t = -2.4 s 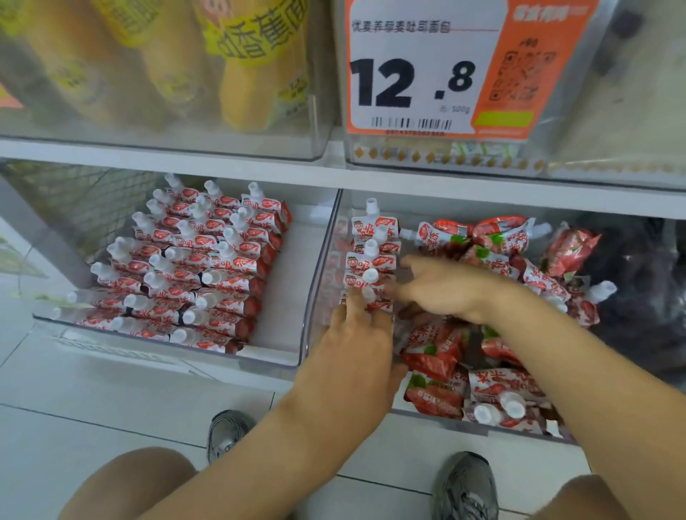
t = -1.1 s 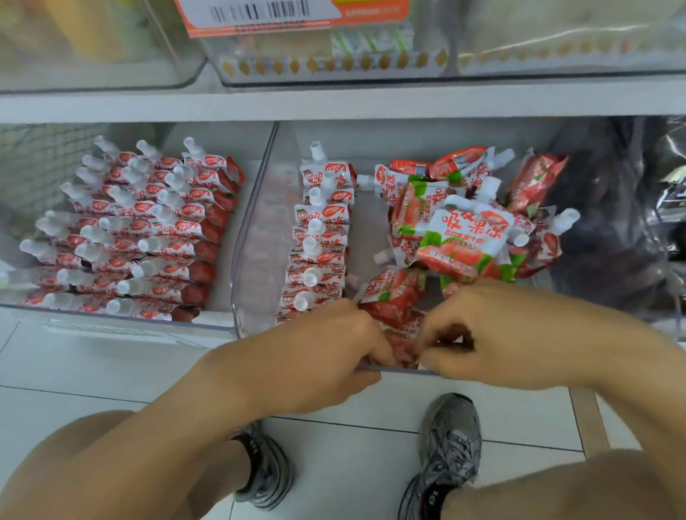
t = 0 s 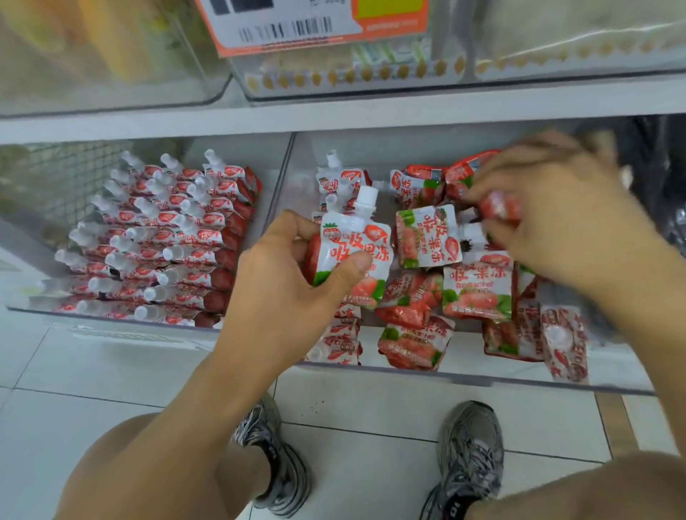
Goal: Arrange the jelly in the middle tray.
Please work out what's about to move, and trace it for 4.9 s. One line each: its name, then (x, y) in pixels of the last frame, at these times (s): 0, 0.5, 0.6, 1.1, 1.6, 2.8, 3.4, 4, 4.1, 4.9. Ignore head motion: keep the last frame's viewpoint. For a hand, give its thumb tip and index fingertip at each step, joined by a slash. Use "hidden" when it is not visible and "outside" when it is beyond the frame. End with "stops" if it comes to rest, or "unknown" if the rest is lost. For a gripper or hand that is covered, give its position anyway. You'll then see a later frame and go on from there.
red and white jelly pouch: (349, 257) (348, 256) (347, 256) (345, 249) (345, 256) (365, 255) (398, 296) (405, 315) (409, 316) (397, 332)
red and white jelly pouch: (415, 344) (415, 344) (415, 344) (408, 341) (409, 336) (392, 356) (395, 354) (406, 354) stops
red and white jelly pouch: (411, 298) (404, 298) (414, 287) (412, 264) stops
red and white jelly pouch: (502, 206) (517, 171) stops
left hand: (371, 252)/(332, 239) (369, 257)/(334, 238) (368, 256)/(333, 235) (367, 252)/(334, 236) (368, 259)/(336, 239) (388, 266)/(357, 241) (405, 317)/(419, 273) (410, 348)/(408, 341) (407, 349)/(406, 339) (439, 380)/(420, 328)
right hand: (496, 229)/(474, 205) (393, 320)/(388, 292) (408, 292)/(397, 281) (404, 347)/(393, 310) (408, 358)/(419, 311) (406, 353)/(382, 350) (405, 308)/(391, 292) (401, 326)/(383, 310) (409, 317)/(388, 309) (424, 267)/(419, 235)

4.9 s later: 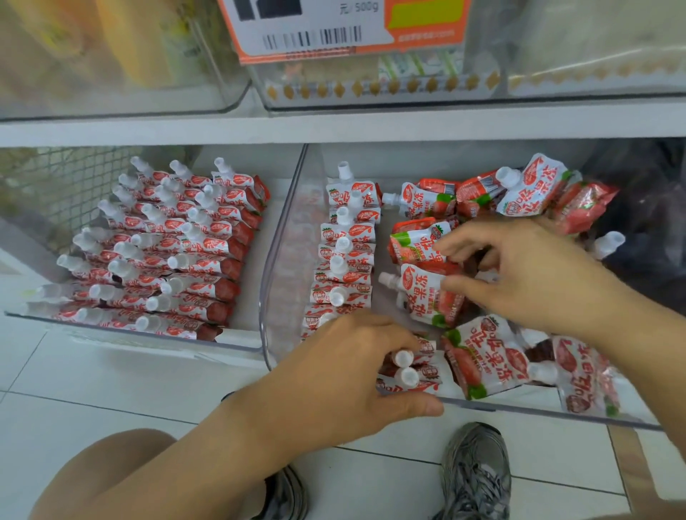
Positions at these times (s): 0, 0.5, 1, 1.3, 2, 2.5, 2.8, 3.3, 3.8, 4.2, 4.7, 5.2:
red and white jelly pouch: (431, 295) (411, 264) (408, 305) (405, 318) (412, 321) (413, 318) (414, 320) (405, 322) stops
red and white jelly pouch: (424, 246) (424, 246) (424, 246) (424, 246) (409, 261) (411, 270) (403, 272) (404, 296) (417, 293) (420, 295) (420, 292) (400, 291)
red and white jelly pouch: (486, 357) (486, 357) (486, 357) (486, 357) (486, 357) (486, 357) (486, 357) (486, 357) (486, 357) (477, 343) (404, 248) (396, 217)
left hand: (455, 411)/(433, 351) (454, 411)/(431, 350) (441, 414)/(424, 337) (446, 385)/(420, 278) (443, 367)/(428, 309) (442, 387)/(431, 315) (441, 384)/(430, 312) (435, 396)/(421, 288) (450, 399)/(445, 279) (451, 401)/(446, 281) (447, 386)/(437, 270) (401, 266)/(373, 192)
right hand: (438, 286)/(433, 253) (419, 273)/(442, 261) (412, 320)/(414, 323) (416, 329)/(390, 326) (423, 274)/(434, 260) (420, 264)/(414, 260) (403, 267)/(417, 275) (417, 307)/(390, 293) (451, 303)/(431, 261) (477, 356)/(491, 325) (408, 262)/(411, 233) (420, 226)/(412, 205)

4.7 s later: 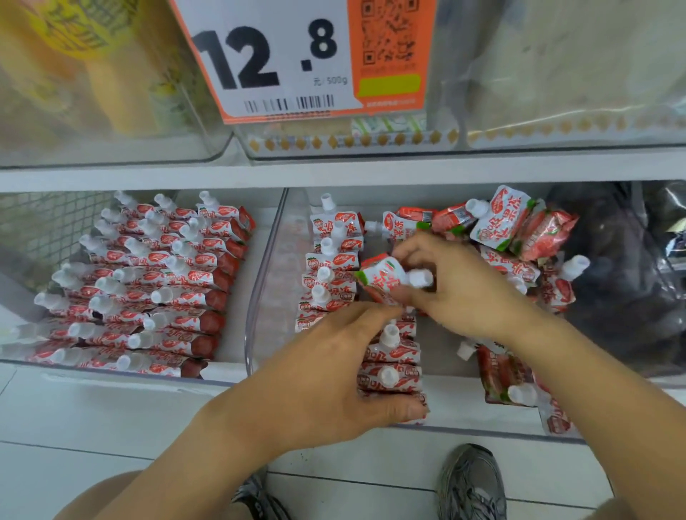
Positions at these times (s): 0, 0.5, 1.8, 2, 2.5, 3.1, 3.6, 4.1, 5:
red and white jelly pouch: (400, 325) (385, 325) stops
red and white jelly pouch: (385, 279) (374, 255) (326, 291) (318, 291) (317, 290) (308, 305) (305, 298) (309, 282) (304, 291)
red and white jelly pouch: hidden hidden (419, 243) (427, 233) (382, 261) (382, 297) stops
red and white jelly pouch: hidden hidden hidden hidden hidden (380, 264) (380, 264) (380, 264) (397, 253)
left hand: (431, 415)/(417, 299) (382, 297)/(353, 228) (359, 284)/(340, 273) (350, 286)/(335, 277) (347, 286)/(335, 275) (343, 298)/(331, 278) (339, 296)/(328, 279) (342, 279)/(323, 253) (336, 295)/(319, 256)
right hand: (390, 290)/(392, 261) (399, 257)/(391, 237) (434, 235)/(437, 221) (443, 225)/(459, 207) (410, 269)/(374, 222) (385, 303)/(365, 288) (426, 343)/(368, 289) (414, 324)/(367, 292) (423, 270)/(377, 216)

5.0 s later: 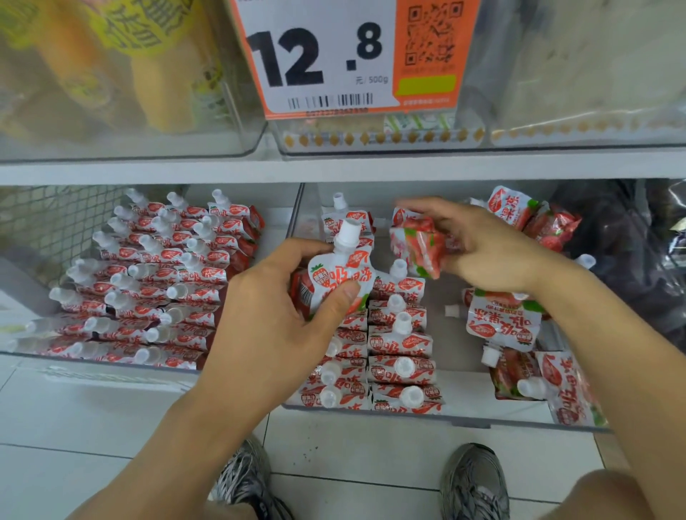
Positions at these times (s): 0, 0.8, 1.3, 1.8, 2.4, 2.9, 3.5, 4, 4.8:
red and white jelly pouch: (337, 280) (339, 280) (338, 278) (341, 278) (373, 253) (403, 247) (396, 254) (408, 256) (403, 251)
red and white jelly pouch: (418, 247) (434, 271) (396, 264) (400, 276) (410, 279) stops
left hand: (359, 287)/(342, 250) (363, 290)/(346, 256) (361, 286)/(348, 255) (363, 285)/(347, 250) (382, 257)/(379, 226) (409, 255)/(395, 210) (430, 320)/(422, 257) (438, 323)/(423, 243) (432, 334)/(421, 254)
right hand: (434, 267)/(391, 214) (439, 287)/(429, 259) (404, 265)/(390, 259) (423, 279)/(380, 274) (418, 286)/(388, 239) (408, 244)/(406, 236) (417, 257)/(413, 255) (422, 258)/(413, 249) (422, 249)/(421, 255)

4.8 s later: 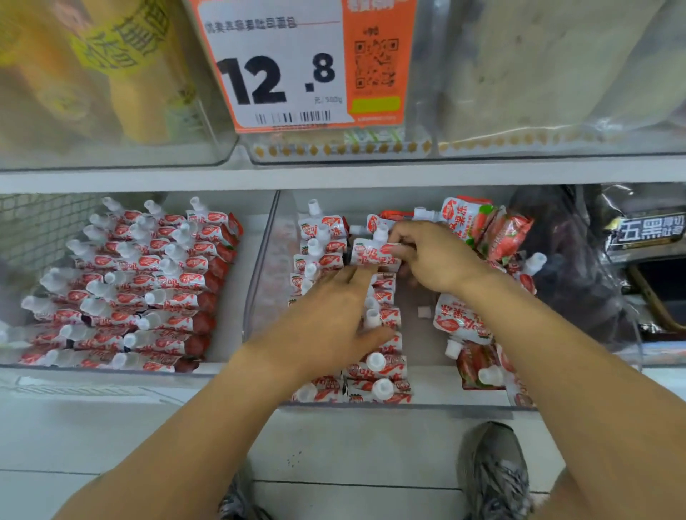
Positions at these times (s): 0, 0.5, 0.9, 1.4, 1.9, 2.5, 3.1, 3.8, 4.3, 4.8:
red and white jelly pouch: hidden (414, 246) (407, 238) (375, 219) (375, 232) (371, 241) stops
red and white jelly pouch: (388, 222) (388, 222) (388, 222) hidden hidden (392, 223) (393, 207) (373, 223) (368, 229) (372, 224)
left hand: (400, 328)/(389, 255) (405, 295)/(382, 247) (399, 291)/(380, 250) (398, 285)/(385, 246) (397, 283)/(382, 245) (395, 283)/(380, 231) (394, 283)/(381, 232) (394, 292)/(380, 237) (424, 414)/(411, 297) (374, 411)/(398, 351)
right hand: (393, 251)/(393, 256) (416, 228)/(408, 215) (409, 236)/(407, 219) (365, 223)/(361, 212) (387, 229)/(366, 219) (394, 223)/(394, 209) (399, 208)/(422, 216) (380, 221)/(383, 222) (378, 225)/(381, 231) (464, 371)/(447, 337)

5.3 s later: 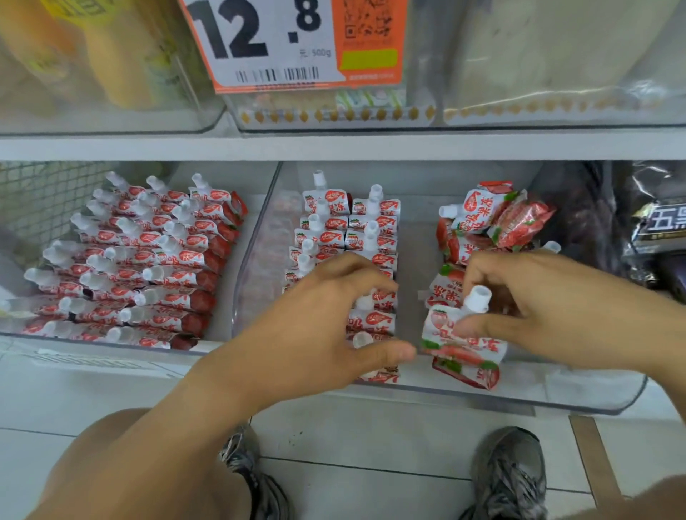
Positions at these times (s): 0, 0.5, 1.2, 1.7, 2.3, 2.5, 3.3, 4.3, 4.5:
red and white jelly pouch: (463, 332) (441, 367) (446, 376) (440, 375) (447, 373) stops
red and white jelly pouch: (467, 370) (467, 370) (468, 327) (448, 331) (438, 350) (437, 352) (443, 347) stops
red and white jelly pouch: (448, 288) (448, 288) (448, 288) (448, 288) (448, 288) (430, 281) (436, 312) (494, 333) (497, 329)
left hand: (419, 358)/(407, 287) (462, 408)/(453, 342) (462, 404)/(459, 358) (454, 408)/(453, 356) (440, 408)/(445, 332) (436, 408)/(444, 339) (434, 405)/(448, 327) (471, 392)/(453, 315) (472, 393)/(454, 310)
right hand: (451, 336)/(472, 312) (465, 346)/(461, 344) (444, 331)/(444, 299) (446, 335)/(429, 315) (430, 283)/(421, 261) (418, 332)/(399, 264) (436, 321)/(418, 315) (466, 317)/(424, 265) (467, 314)/(430, 265)

